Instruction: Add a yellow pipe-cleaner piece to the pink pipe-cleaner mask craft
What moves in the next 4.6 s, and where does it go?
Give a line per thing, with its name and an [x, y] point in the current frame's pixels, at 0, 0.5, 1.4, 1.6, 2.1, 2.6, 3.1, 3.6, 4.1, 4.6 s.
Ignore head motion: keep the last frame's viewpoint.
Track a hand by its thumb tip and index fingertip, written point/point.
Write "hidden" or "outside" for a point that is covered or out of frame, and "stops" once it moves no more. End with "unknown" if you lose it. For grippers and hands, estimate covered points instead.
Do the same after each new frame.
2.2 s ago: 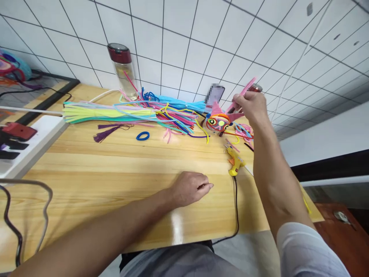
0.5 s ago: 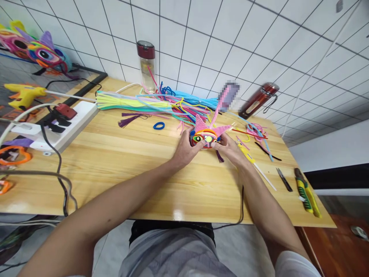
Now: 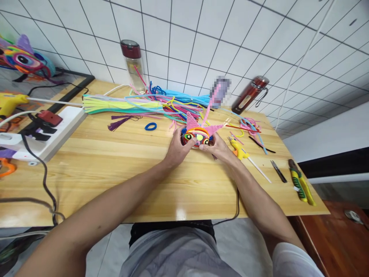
short pink pipe cleaner: [237, 138] [237, 138] [237, 138] [237, 138] [240, 137] [202, 158] [201, 153] [205, 154] stops
right hand: [197, 145]/[200, 132] [198, 143]/[199, 129] [245, 138]/[243, 137] [247, 139]/[244, 139] [247, 141]/[246, 144] [218, 155]/[213, 159] [204, 155]/[203, 158] stops

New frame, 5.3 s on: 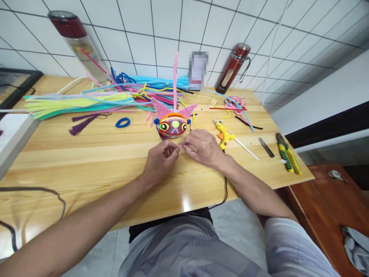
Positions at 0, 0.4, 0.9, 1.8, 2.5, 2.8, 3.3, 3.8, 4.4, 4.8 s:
yellow pipe cleaner: [227, 115] [227, 115] [227, 115] [227, 115] [227, 115] [231, 111] [242, 100] [239, 103] [191, 169] [200, 170]
short pink pipe cleaner: [180, 146] [180, 147] [181, 148] [235, 121] [237, 129] [238, 132] stops
red pipe cleaner: [225, 109] [225, 109] [225, 109] [225, 109] [225, 109] [229, 108] [238, 108] [230, 110] [204, 139] [211, 135]
left hand: [178, 150]/[176, 153] [179, 149]/[174, 154] [180, 148]/[175, 153] [182, 152]/[179, 158] [183, 152]/[180, 157] [183, 152]/[180, 158] [183, 152]/[180, 157] [182, 152]/[180, 158] [184, 157]/[184, 159] [188, 164]/[188, 169]
right hand: [185, 144]/[184, 147] [183, 146]/[184, 148] [185, 147]/[187, 150] [237, 122]/[234, 122] [227, 117]/[224, 117] unknown

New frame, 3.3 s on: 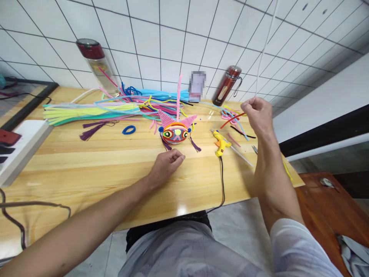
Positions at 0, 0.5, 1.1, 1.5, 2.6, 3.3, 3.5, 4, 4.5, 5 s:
yellow pipe cleaner: [235, 112] [231, 116] [186, 175] [194, 174] [177, 162] [176, 164] [176, 163] [176, 164] [177, 168] [178, 169]
red pipe cleaner: [232, 119] [225, 121] [203, 145] [208, 142] [223, 125] stops
left hand: [184, 157]/[181, 162] [183, 157]/[181, 162] [185, 161]/[185, 164] [188, 168]/[188, 172] [177, 152]/[177, 156] [179, 155]/[180, 158] [178, 155]/[179, 159] [177, 154]/[177, 159] [180, 150]/[180, 156] [183, 151]/[181, 156]
right hand: [240, 106]/[240, 108] [239, 109]/[241, 111] [185, 158]/[190, 161] [218, 138]/[218, 139] [185, 152]/[190, 156] [186, 155]/[190, 160] [185, 157]/[189, 162] [181, 157]/[185, 162] stops

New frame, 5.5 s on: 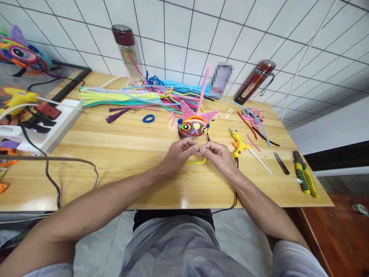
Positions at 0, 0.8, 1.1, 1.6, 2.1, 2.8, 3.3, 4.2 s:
yellow pipe cleaner: [202, 160] [194, 142] [194, 141] [194, 140] [194, 141] [194, 142] [195, 144] [193, 145]
left hand: [202, 146]/[197, 150] [188, 134]/[190, 134] [188, 135]/[190, 136] [188, 136]/[191, 137] [189, 137]/[190, 137] [192, 142]/[193, 143] [191, 141]/[193, 144] [188, 142]/[189, 147]
right hand: [198, 149]/[202, 153] [194, 142]/[198, 144] [194, 140]/[198, 143] [194, 140]/[198, 143] [195, 141]/[198, 144] [194, 147]/[196, 139] [200, 148]/[194, 142] [195, 151]/[191, 143]

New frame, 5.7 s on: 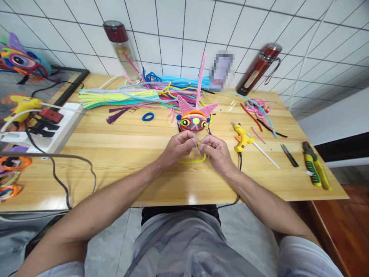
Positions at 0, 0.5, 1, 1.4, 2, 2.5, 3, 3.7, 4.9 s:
yellow pipe cleaner: [202, 158] [203, 156] [203, 156] [204, 156] [204, 157] [202, 152] [203, 159] [211, 142] [212, 145]
left hand: [199, 139]/[194, 144] [195, 133]/[194, 143] [200, 138]/[195, 144] [203, 141]/[196, 144] [200, 145]/[201, 149] [197, 139]/[199, 142] [203, 142]/[196, 144] [201, 140]/[197, 142] [205, 148]/[200, 146]
right hand: [198, 146]/[200, 148] [200, 144]/[202, 146] [200, 144]/[201, 147] [201, 144]/[203, 146] [202, 141]/[205, 151] [200, 142]/[203, 147] [200, 142]/[201, 148] [208, 133]/[208, 135] [210, 143]/[207, 146]

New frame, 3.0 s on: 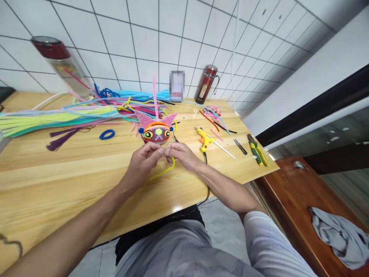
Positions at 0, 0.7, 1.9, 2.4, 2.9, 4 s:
yellow pipe cleaner: [169, 167] [173, 149] [175, 152] [181, 152] [184, 153] [188, 95]
yellow-green pliers: [257, 149] [257, 149] [257, 149] [257, 149] [255, 145] [203, 149]
left hand: [166, 150]/[161, 154] [164, 149]/[162, 151] [169, 156]/[165, 155] [171, 158]/[169, 157] [173, 159]/[168, 157] [174, 111]/[167, 111]
right hand: [163, 151]/[167, 157] [168, 142]/[170, 143] [173, 150]/[171, 153] [175, 151]/[173, 152] [249, 148]/[257, 145] [198, 166]/[196, 169]

